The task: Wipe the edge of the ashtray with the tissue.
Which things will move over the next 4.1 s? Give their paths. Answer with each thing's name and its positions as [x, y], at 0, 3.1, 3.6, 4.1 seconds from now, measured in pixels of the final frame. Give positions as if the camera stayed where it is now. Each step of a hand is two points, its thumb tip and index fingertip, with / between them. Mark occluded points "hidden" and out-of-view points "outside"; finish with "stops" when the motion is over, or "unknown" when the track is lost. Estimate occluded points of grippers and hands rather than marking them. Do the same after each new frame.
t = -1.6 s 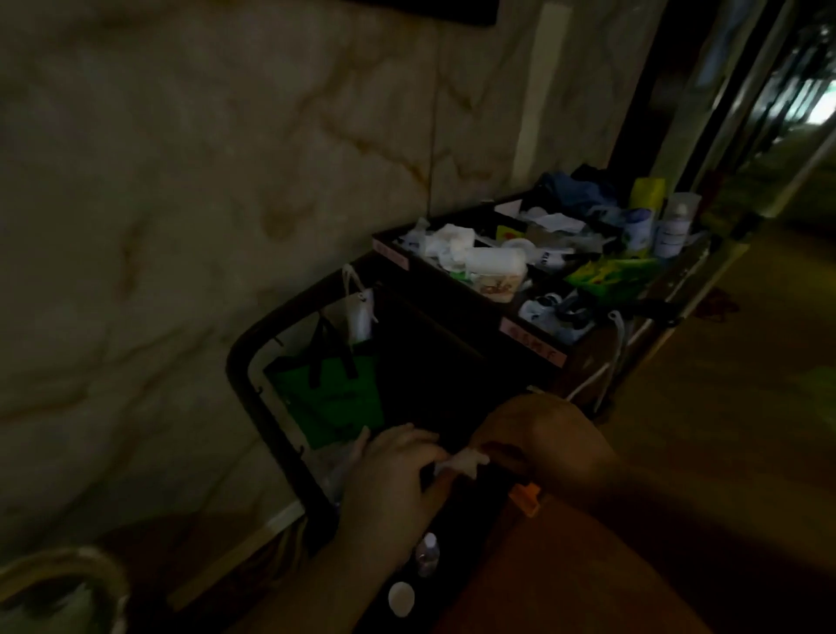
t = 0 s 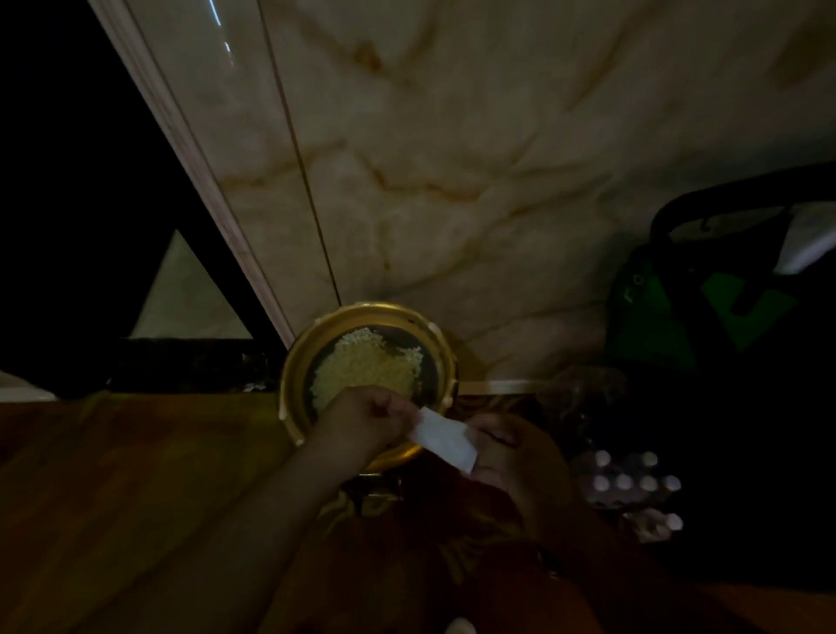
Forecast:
white tissue: [444, 438] [317, 330] [306, 350] [364, 306]
left hand: [411, 417]/[424, 420] [298, 357]/[290, 339] [293, 358]/[291, 360] [298, 351]/[296, 344]
right hand: [458, 425]/[470, 431] [318, 332]/[317, 332] [317, 352]/[314, 353] [362, 307]/[365, 312]

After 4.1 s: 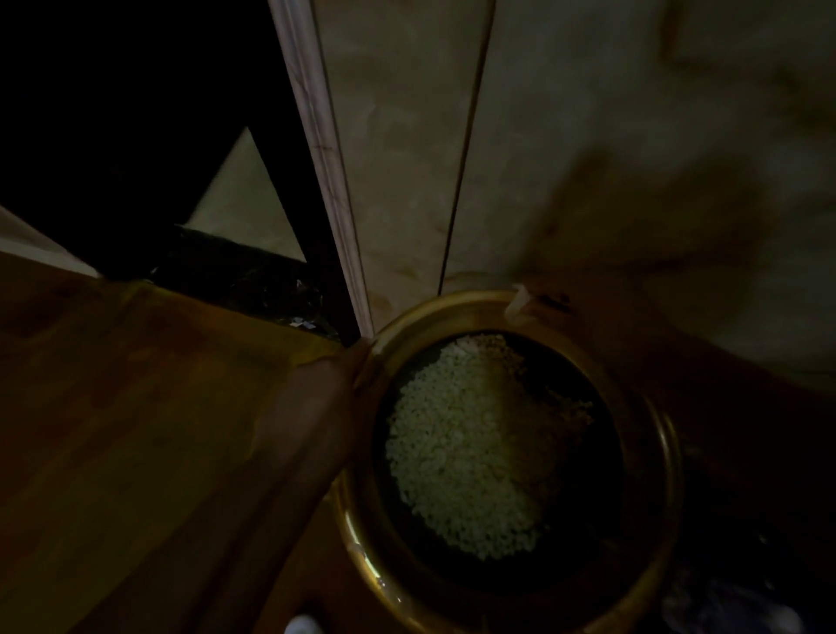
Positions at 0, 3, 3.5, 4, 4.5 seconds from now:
white tissue: [520, 302] [328, 515] [323, 576] [341, 589] [360, 602]
left hand: [389, 366]/[383, 337] [358, 402]/[354, 379] [363, 386]/[368, 359] [378, 388]/[405, 353] [382, 385]/[405, 333]
right hand: [518, 305]/[515, 311] [314, 505]/[324, 495] [317, 604]/[324, 571] unknown

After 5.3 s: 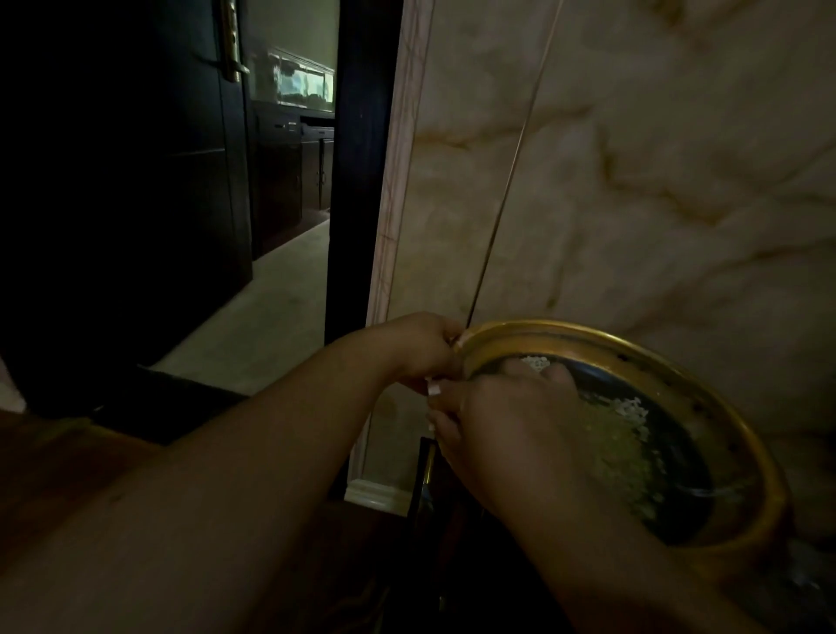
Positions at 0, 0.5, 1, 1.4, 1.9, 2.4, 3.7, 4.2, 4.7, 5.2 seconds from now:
white tissue: [434, 390] [568, 446] [740, 518] [738, 425] [632, 350] [520, 324] [454, 340] [456, 356] [461, 341] [460, 342]
left hand: [459, 372]/[477, 351] [468, 376]/[481, 341] [475, 380]/[498, 356] [474, 379]/[507, 354] [464, 374]/[468, 365] [460, 385]/[458, 386] [453, 384]/[448, 386] [450, 387]/[448, 386] [458, 384]/[444, 369] [460, 384]/[445, 370]

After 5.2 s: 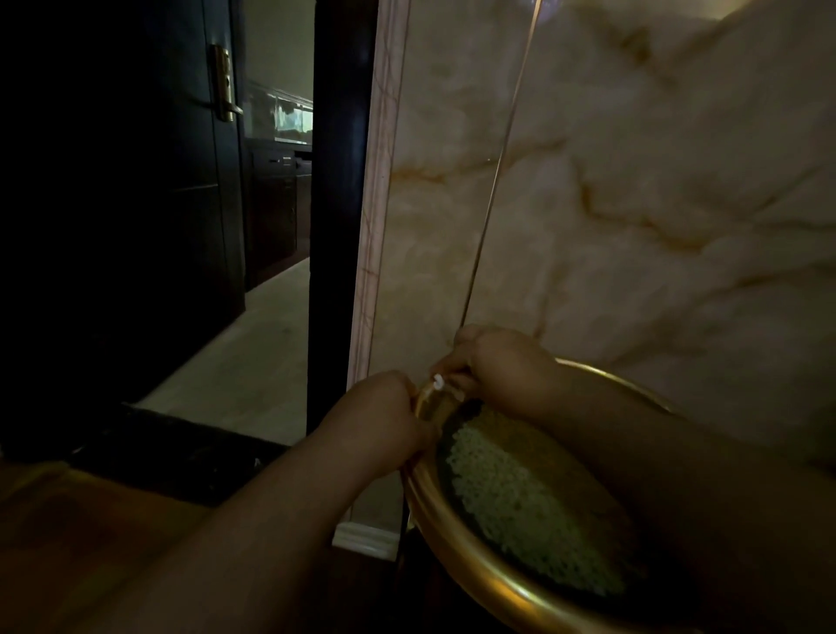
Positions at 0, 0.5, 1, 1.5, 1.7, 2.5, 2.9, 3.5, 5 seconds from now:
white tissue: [438, 382] [430, 392] [426, 399] [419, 401] [421, 417] [433, 505] [463, 532] [649, 633] [614, 623]
left hand: [435, 430]/[421, 414] [440, 427]/[434, 422] [443, 428]/[431, 412] [451, 416]/[441, 411] [422, 404]/[439, 405] [420, 405]/[425, 399] [429, 410]/[429, 400] [436, 415]/[436, 417] [435, 469]/[426, 478]
right hand: [446, 373]/[430, 368] [437, 385]/[422, 379] [423, 401]/[418, 386] [422, 406]/[416, 401] [427, 416]/[417, 412] [427, 508]/[416, 492] [457, 563]/[445, 542] outside outside

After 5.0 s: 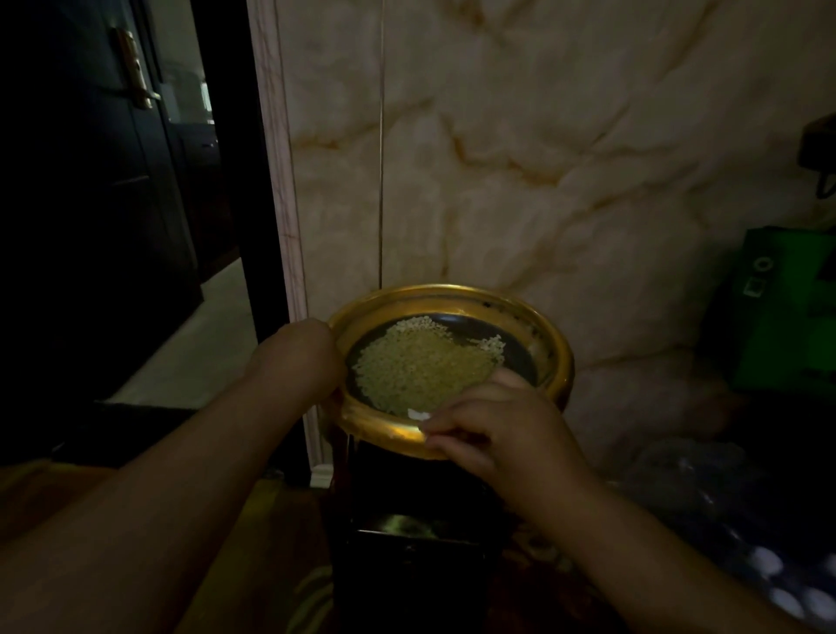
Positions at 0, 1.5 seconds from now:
white tissue: [419, 417] [396, 483]
left hand: [331, 367]/[327, 376] [384, 382]/[351, 378]
right hand: [428, 445]/[426, 429] [390, 463]/[404, 444]

